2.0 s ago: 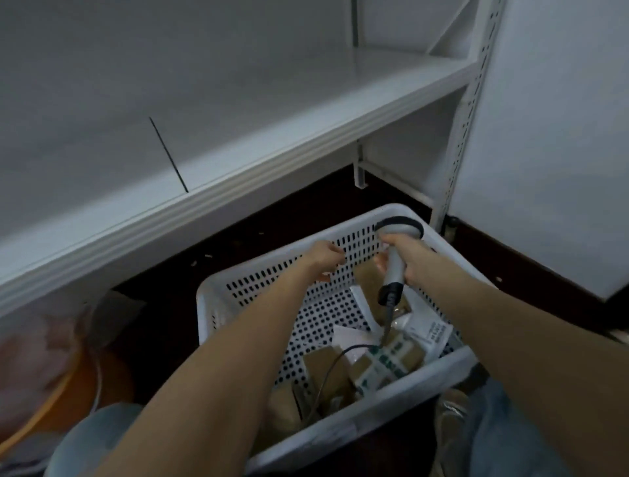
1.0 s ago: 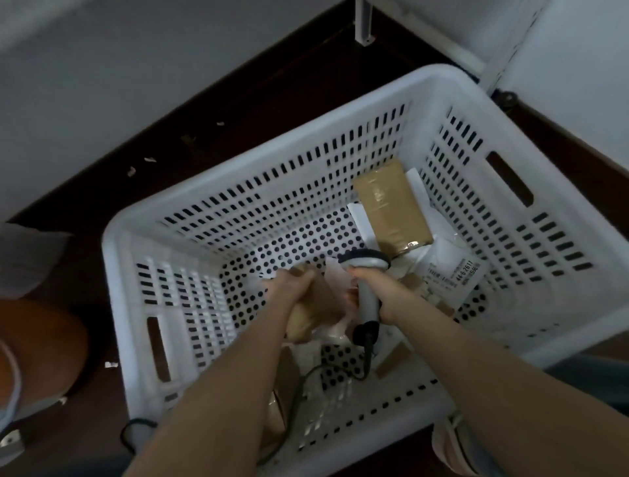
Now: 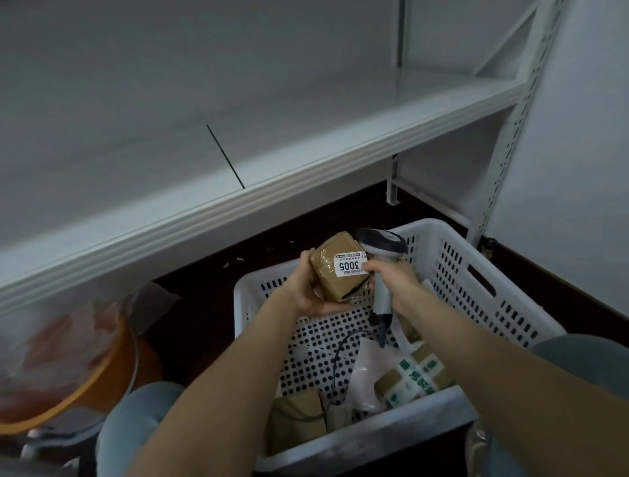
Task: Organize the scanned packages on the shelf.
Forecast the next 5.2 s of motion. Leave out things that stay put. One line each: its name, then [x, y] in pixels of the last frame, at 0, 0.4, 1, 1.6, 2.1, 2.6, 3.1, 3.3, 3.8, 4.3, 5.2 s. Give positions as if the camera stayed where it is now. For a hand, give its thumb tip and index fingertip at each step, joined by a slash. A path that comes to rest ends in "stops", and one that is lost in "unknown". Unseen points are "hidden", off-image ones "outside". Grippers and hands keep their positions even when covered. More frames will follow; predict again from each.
handheld barcode scanner: [382, 264] [374, 278] [369, 288] [369, 290] [377, 275] [399, 184] [375, 159] [377, 167] [382, 200] [359, 318] [366, 336]
small taped brown box labeled 3005: [338, 267] [310, 255] [310, 252] [310, 252] [315, 252] [323, 145] [318, 111] [324, 117] [315, 117] stops
brown cardboard box labeled 46-2-3205: [296, 420] [296, 420] [296, 420] [296, 420] [296, 420] [296, 420] [296, 420] [296, 420] [296, 420] [296, 420] [315, 367]
left hand: [320, 251]/[344, 269] [292, 241]/[326, 253] [290, 239]/[323, 253] [289, 240]/[321, 253] [306, 237]/[326, 255] [313, 132]/[308, 139] [323, 98]/[304, 88] [327, 82]/[317, 101] [305, 117]/[315, 141] [325, 352]/[305, 344] [331, 333]/[316, 347]
right hand: [360, 265]/[367, 266] [355, 283]/[357, 288] [350, 296]/[352, 301] [348, 297]/[350, 304] [351, 275]/[358, 276] [373, 172]/[383, 180] [356, 149]/[353, 164] [358, 159]/[357, 172] [360, 190]/[361, 201] [337, 311]/[344, 320] [344, 327]/[352, 338]

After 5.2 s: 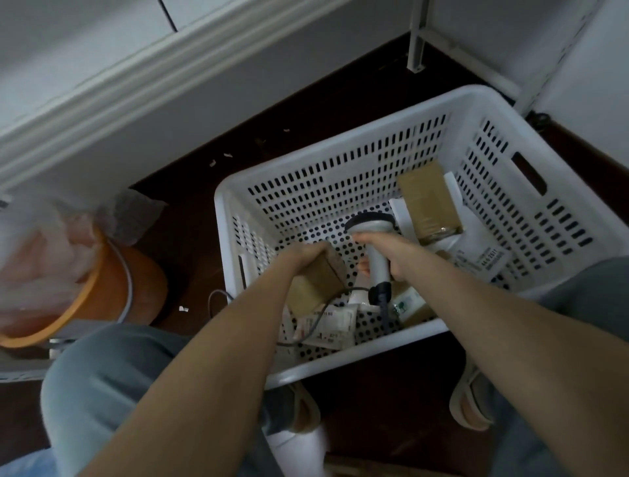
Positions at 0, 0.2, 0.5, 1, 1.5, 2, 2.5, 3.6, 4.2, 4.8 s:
handheld barcode scanner: [375, 248] [388, 222] [429, 169] [434, 143] [463, 124] [466, 134] [485, 115] [483, 115] [493, 89] [456, 74]
brown cardboard box labeled 46-2-3205: [316, 281] [325, 198] [369, 122] [350, 108] [363, 151] [370, 161] [361, 149] [392, 132] [406, 87] [363, 130]
left hand: [333, 244]/[317, 258] [333, 185]/[301, 180] [388, 167]/[334, 115] [363, 120]/[288, 103] [348, 194]/[296, 97] [356, 147]/[317, 105] [328, 93]/[331, 146] [373, 159]/[332, 63] [404, 131]/[333, 78] [323, 94]/[342, 129]
right hand: [349, 239]/[358, 249] [362, 206]/[375, 218] [396, 145]/[395, 168] [383, 155]/[396, 154] [428, 94]/[411, 123] [437, 103]/[421, 131] [465, 71]/[433, 112] [444, 87]/[432, 108] [456, 55]/[438, 85] [405, 59]/[417, 71]

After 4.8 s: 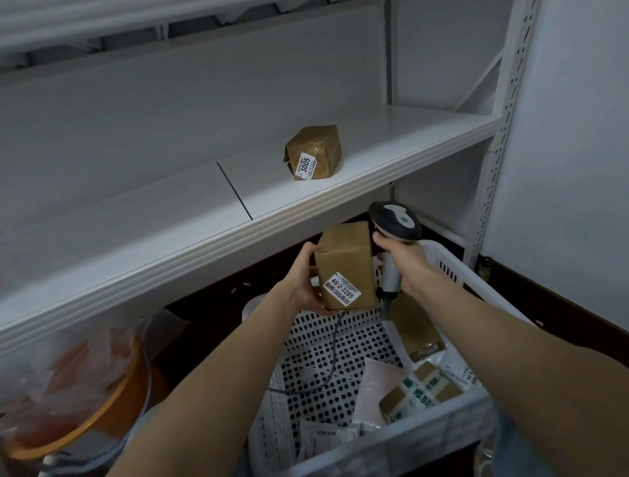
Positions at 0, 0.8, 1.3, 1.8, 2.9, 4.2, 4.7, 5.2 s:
handheld barcode scanner: [394, 241] [387, 254] [361, 286] [345, 298] [343, 301] [341, 300] [380, 262] [355, 184]
brown cardboard box labeled 46-2-3205: [346, 267] [343, 274] [317, 273] [304, 276] [304, 275] [305, 273] [328, 272] [255, 155]
left hand: [327, 249]/[338, 266] [330, 254]/[328, 276] [300, 255]/[305, 276] [295, 253]/[291, 277] [290, 252]/[286, 278] [294, 247]/[285, 274] [313, 262]/[304, 267] [234, 149]/[247, 165]
right hand: [367, 235]/[376, 238] [359, 260]/[368, 256] [352, 305]/[356, 304] [340, 318]/[345, 320] [338, 319]/[347, 322] [335, 319]/[340, 322] [358, 263]/[369, 256] [329, 177]/[346, 177]

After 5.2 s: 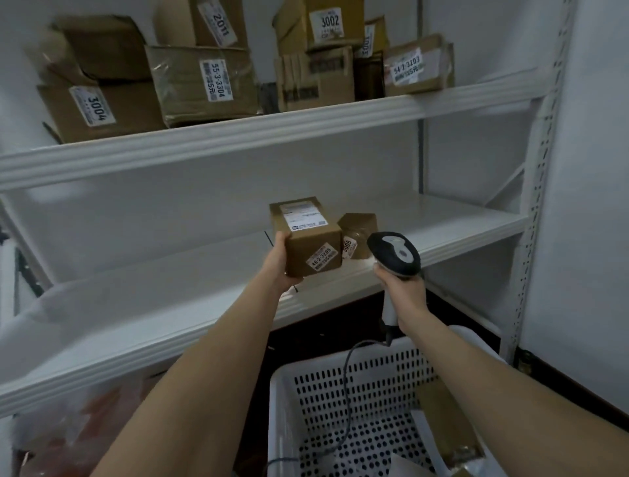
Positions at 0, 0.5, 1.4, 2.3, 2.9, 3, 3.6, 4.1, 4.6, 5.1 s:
handheld barcode scanner: [394, 271] [398, 299] [473, 409] [459, 385] [431, 364] [430, 363] [426, 373] [411, 383] [397, 388] [393, 389]
oblong brown box labeled 3006: [448, 423] [448, 423] [442, 406] [426, 374] [387, 360] [387, 357] [366, 343] [350, 357] [344, 353] [346, 350]
left hand: [295, 235]/[303, 247] [300, 254]/[303, 261] [457, 412]/[418, 403] [442, 376]/[416, 377] [371, 347]/[383, 365] [367, 348]/[383, 362] [365, 360]/[366, 364] [350, 351]/[351, 370] [345, 349]/[349, 368] [344, 347]/[351, 363]
right hand: [372, 265]/[386, 264] [377, 290]/[392, 295] [462, 401]/[465, 412] [440, 376]/[443, 377] [410, 351]/[409, 357] [410, 350]/[408, 355] [402, 364]/[405, 370] [395, 384]/[395, 389] [381, 392]/[382, 399] [377, 394]/[378, 404]

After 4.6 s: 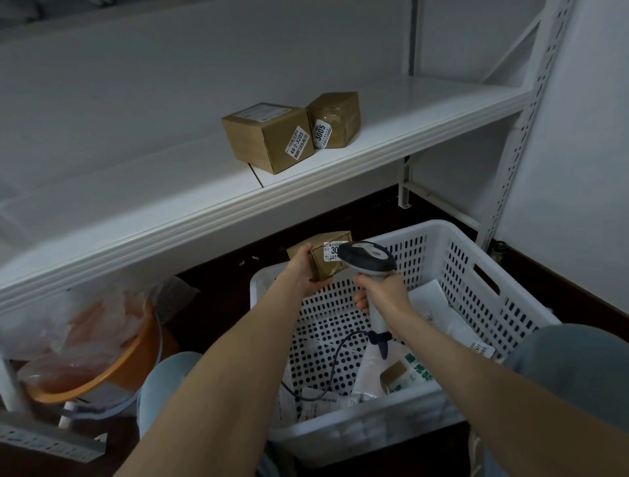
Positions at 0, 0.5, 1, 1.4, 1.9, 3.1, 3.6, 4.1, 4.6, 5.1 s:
handheld barcode scanner: [371, 276] [367, 278] [381, 270] [393, 231] [303, 135] [423, 272] [436, 337] [389, 311] [386, 315] [409, 295]
oblong brown box labeled 3006: [322, 254] [325, 252] [329, 251] [350, 212] [228, 132] [217, 159] stops
box with green-and-white tape: [407, 373] [407, 373] [407, 373] [407, 373] [407, 373] [407, 373] [414, 372] [358, 327] [348, 328] [348, 273]
left hand: [319, 245]/[323, 263] [317, 243]/[326, 258] [332, 252]/[333, 264] [334, 247]/[334, 228] [204, 142]/[205, 154] [373, 286]/[372, 290] [403, 350]/[387, 369] [355, 343]/[331, 337] [351, 341]/[328, 315] [338, 270]/[337, 284]
right hand: [355, 282]/[355, 288] [350, 283]/[351, 293] [358, 269]/[363, 271] [370, 222]/[384, 222] [273, 132]/[288, 134] [404, 264]/[406, 272] [424, 331]/[427, 338] [373, 301]/[374, 311] [375, 309]/[372, 314] [394, 293]/[394, 295]

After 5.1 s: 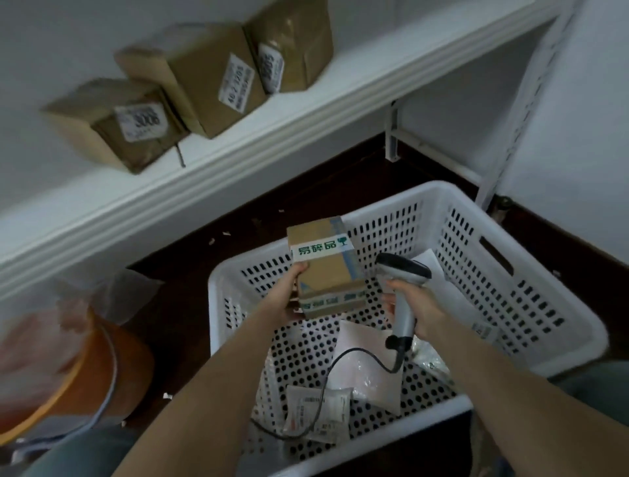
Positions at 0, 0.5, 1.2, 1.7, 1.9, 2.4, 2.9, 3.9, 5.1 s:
handheld barcode scanner: [404, 288] [394, 245] [391, 237] [383, 237] [390, 237] [397, 231] [385, 202] [358, 274] [356, 287]
box with green-and-white tape: [326, 267] [316, 255] [296, 257] [304, 255] [314, 251] [328, 256] [321, 246] [267, 244] [264, 245]
left hand: [312, 263]/[314, 278] [281, 247]/[309, 266] [265, 231]/[300, 247] [257, 232]/[302, 253] [270, 231]/[301, 242] [295, 204]/[303, 236] [309, 258]/[294, 231] [285, 255]/[258, 226] [286, 257]/[257, 228]
right hand: [385, 287]/[385, 289] [361, 228]/[364, 238] [359, 232]/[361, 236] [344, 232]/[349, 231] [353, 234]/[355, 236] [365, 243]/[369, 236] [365, 227]/[364, 216] [332, 280]/[336, 291] [326, 295]/[328, 305]

